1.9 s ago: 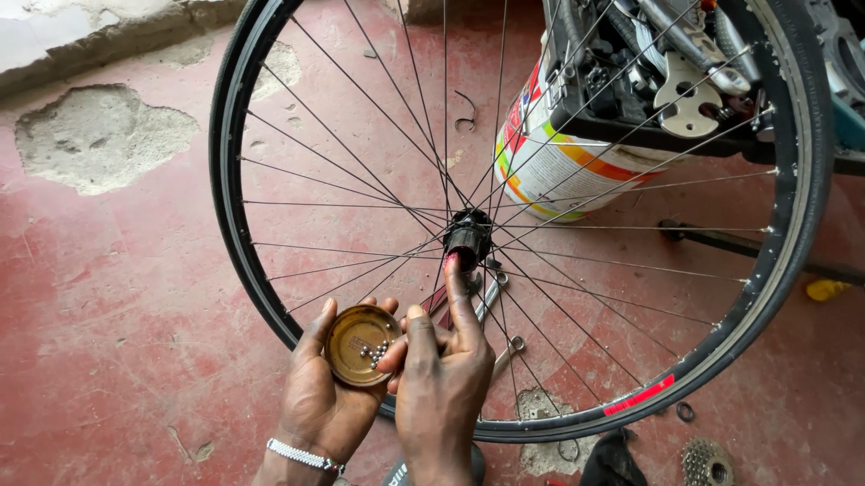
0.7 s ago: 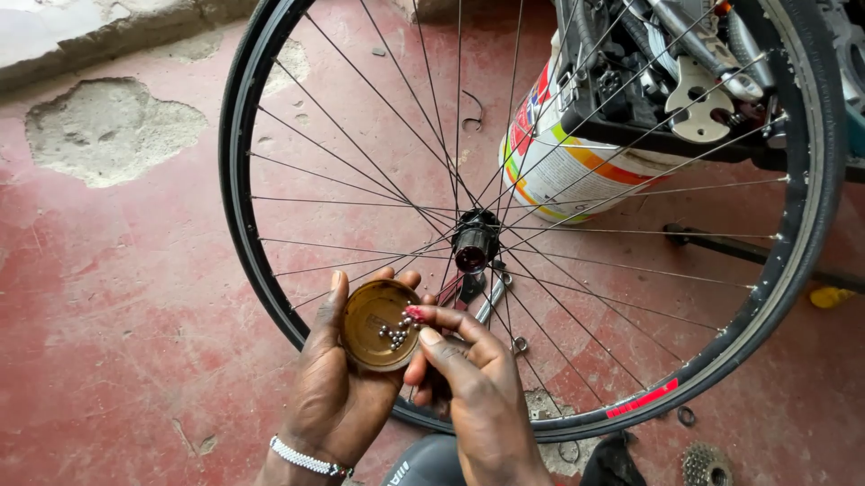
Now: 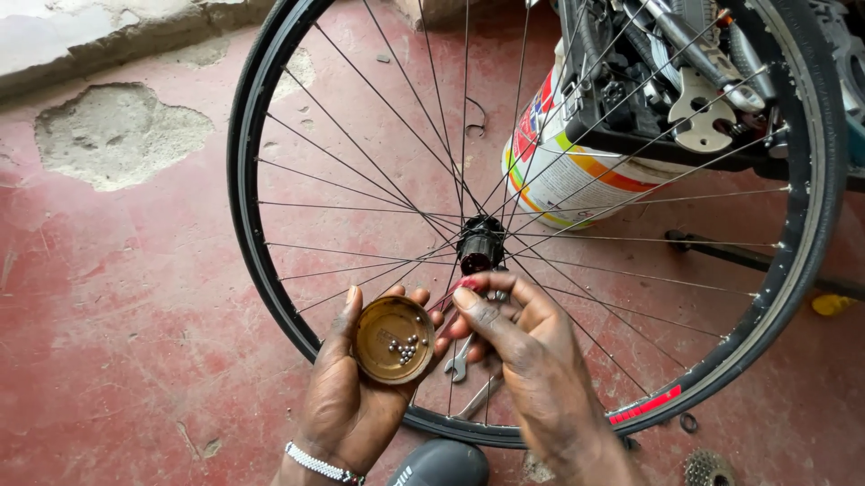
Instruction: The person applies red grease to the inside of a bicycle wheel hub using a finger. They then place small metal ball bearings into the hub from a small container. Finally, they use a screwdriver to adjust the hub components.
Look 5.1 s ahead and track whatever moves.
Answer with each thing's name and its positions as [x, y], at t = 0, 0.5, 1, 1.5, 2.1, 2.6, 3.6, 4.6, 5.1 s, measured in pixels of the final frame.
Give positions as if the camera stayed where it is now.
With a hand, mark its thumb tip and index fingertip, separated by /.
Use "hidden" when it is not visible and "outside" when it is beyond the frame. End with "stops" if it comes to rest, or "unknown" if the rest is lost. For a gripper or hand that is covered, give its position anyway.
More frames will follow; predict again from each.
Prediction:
round brown lid holding ball bearings: [393, 340] [390, 342] [394, 345] [395, 346] [394, 347] [531, 425] [530, 437] [453, 336] [426, 324]
left hand: [356, 289]/[398, 292] [353, 289]/[396, 295] [358, 293]/[400, 298] [361, 294]/[402, 297] [360, 296]/[400, 300] [520, 367]/[555, 385] [513, 378]/[550, 397] [428, 279]/[478, 297] [404, 270]/[451, 284]
right hand: [457, 294]/[458, 286] [506, 312]/[478, 260] [480, 287]/[478, 264] [512, 306]/[483, 265] [451, 341]/[454, 320] outside outside/[592, 485] [502, 358]/[484, 341] [465, 332]/[446, 307]

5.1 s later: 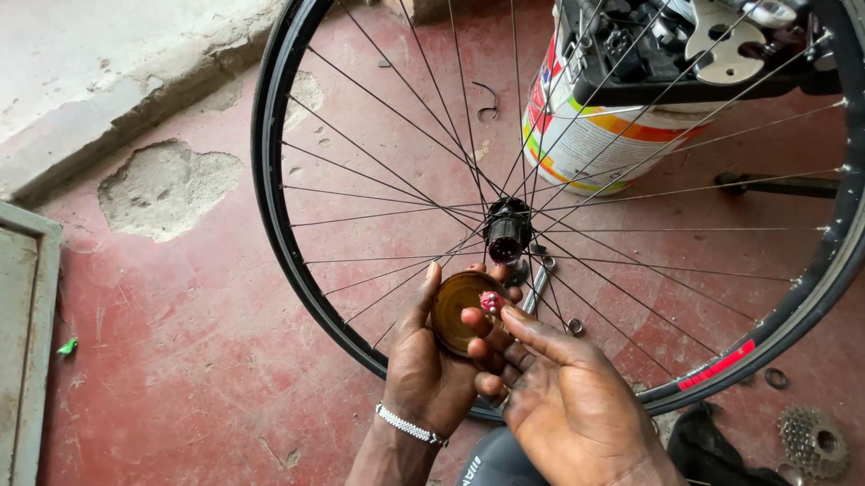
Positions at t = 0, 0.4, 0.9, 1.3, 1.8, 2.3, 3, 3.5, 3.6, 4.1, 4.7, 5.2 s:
round brown lid holding ball bearings: [468, 313] [461, 312] [449, 326] [443, 341] [439, 346] [466, 320] [472, 329] [466, 325] [464, 327] [444, 343] [440, 346] [435, 344]
left hand: [436, 264]/[485, 270] [430, 267]/[469, 270] [415, 283]/[450, 283] [409, 297]/[441, 300] [416, 302]/[456, 299] [426, 280]/[491, 279] [440, 283]/[482, 292] [429, 282]/[468, 282] [426, 286]/[464, 286] [414, 301]/[455, 297] [405, 305]/[438, 307] [395, 305]/[436, 303]
right hand: [506, 316]/[484, 293] [509, 291]/[499, 286] [515, 286]/[511, 259] [520, 268]/[521, 244] [508, 266]/[500, 254] [488, 332]/[472, 327] [497, 375]/[485, 353] [525, 315]/[496, 298] [541, 305]/[524, 275] [519, 295]/[498, 250] [532, 270]/[568, 300] [528, 256]/[558, 231]

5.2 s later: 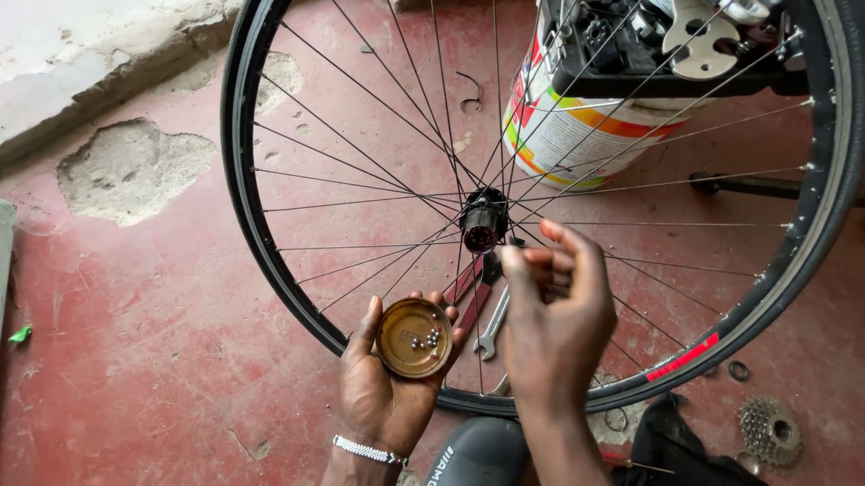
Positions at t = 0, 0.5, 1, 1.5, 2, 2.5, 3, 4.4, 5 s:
round brown lid holding ball bearings: [414, 337] [416, 338] [407, 339] [413, 341] [408, 337] [412, 339] [409, 338] outside outside
left hand: [373, 297]/[416, 295] [379, 298]/[421, 298] [370, 299]/[412, 301] [375, 301]/[419, 300] [370, 297]/[413, 298] [372, 297]/[415, 299] [371, 298]/[413, 298] [725, 423]/[753, 457] outside
right hand: [510, 250]/[541, 225] [485, 235]/[508, 200] [495, 242]/[509, 211] [492, 236]/[509, 202] [508, 242]/[510, 214] [482, 232]/[493, 221] [491, 238]/[501, 222] outside outside

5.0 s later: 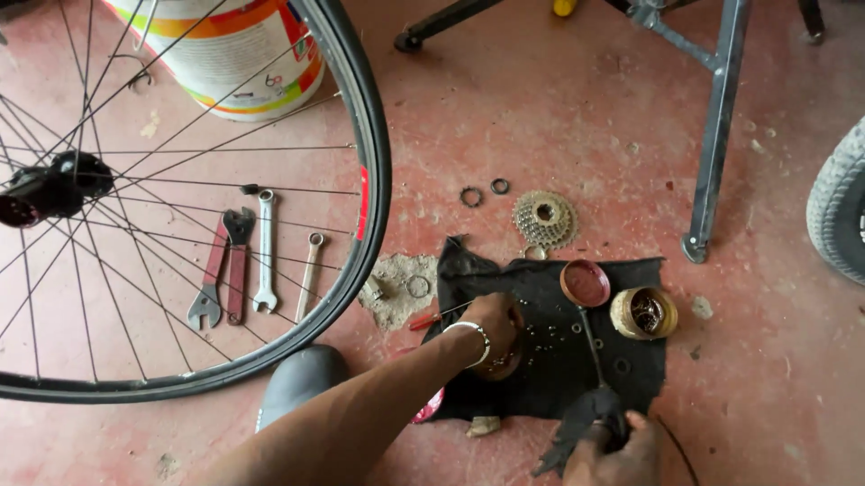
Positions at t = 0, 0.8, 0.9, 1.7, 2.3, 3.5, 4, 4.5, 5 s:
small black rag: [584, 424] [436, 268] [421, 259] [253, 318] [100, 317] [60, 353] [37, 355] [44, 357] [48, 349]
small red-handled screwdriver: [432, 317] hidden hidden [419, 327] [343, 243] outside outside outside [13, 250]
left hand: [505, 322]/[521, 329] [424, 217]/[429, 250] [400, 211]/[405, 248] [217, 248]/[230, 285] [34, 294]/[63, 295] outside/[19, 330] outside outside/[7, 331] outside/[8, 325]
right hand: [602, 428]/[624, 420] [438, 328]/[436, 279] [431, 333]/[426, 290] [410, 334]/[405, 326] [306, 256]/[298, 229] outside outside outside outside

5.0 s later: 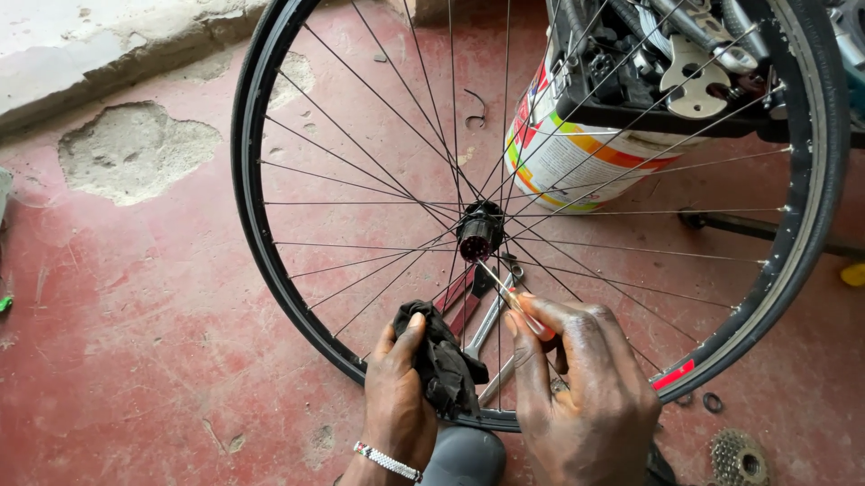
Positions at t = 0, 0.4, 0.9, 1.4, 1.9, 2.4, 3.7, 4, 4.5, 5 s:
small black rag: [442, 362] [443, 362] [444, 364] [439, 363] [442, 365] [446, 368] [411, 363] stops
small red-handled screwdriver: [522, 311] [520, 310] [504, 316] [496, 323] [497, 314] [506, 299] [398, 343] stops
left hand: [419, 314]/[424, 321] [420, 312]/[427, 322] [426, 315]/[432, 322] [425, 317]/[431, 323] [428, 318]/[431, 324] [431, 319]/[434, 322] [376, 294]/[389, 306] [372, 295]/[387, 307] [365, 301]/[382, 310] [367, 301]/[380, 311]
right hand: [516, 310]/[526, 306] [512, 308]/[522, 309] [499, 311]/[508, 318] [490, 317]/[498, 335] [488, 309]/[497, 320] [497, 294]/[507, 293] [459, 285]/[455, 251] [464, 283]/[458, 248] [465, 294]/[473, 251] [461, 318]/[464, 260]

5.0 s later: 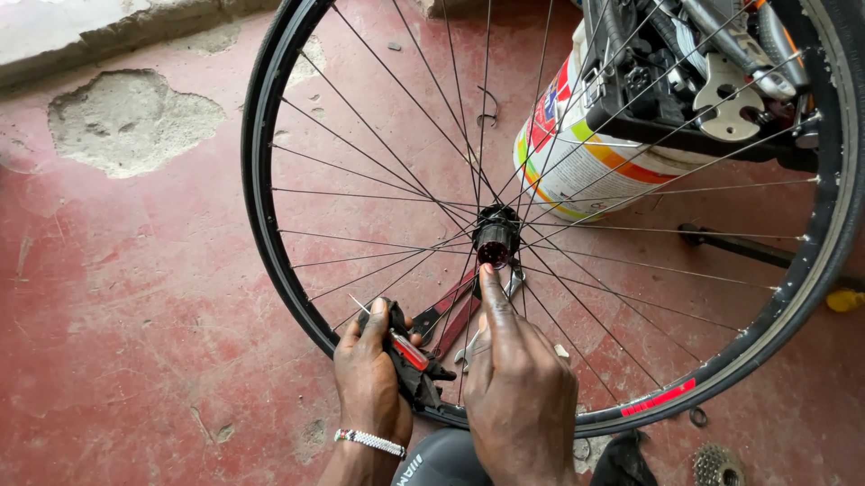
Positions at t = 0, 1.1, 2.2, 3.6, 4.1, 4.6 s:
right hand: [480, 326]/[488, 267] [498, 323]/[494, 252] [457, 315]/[489, 256] [449, 315]/[496, 246] [464, 330]/[486, 252] [462, 332]/[493, 254]

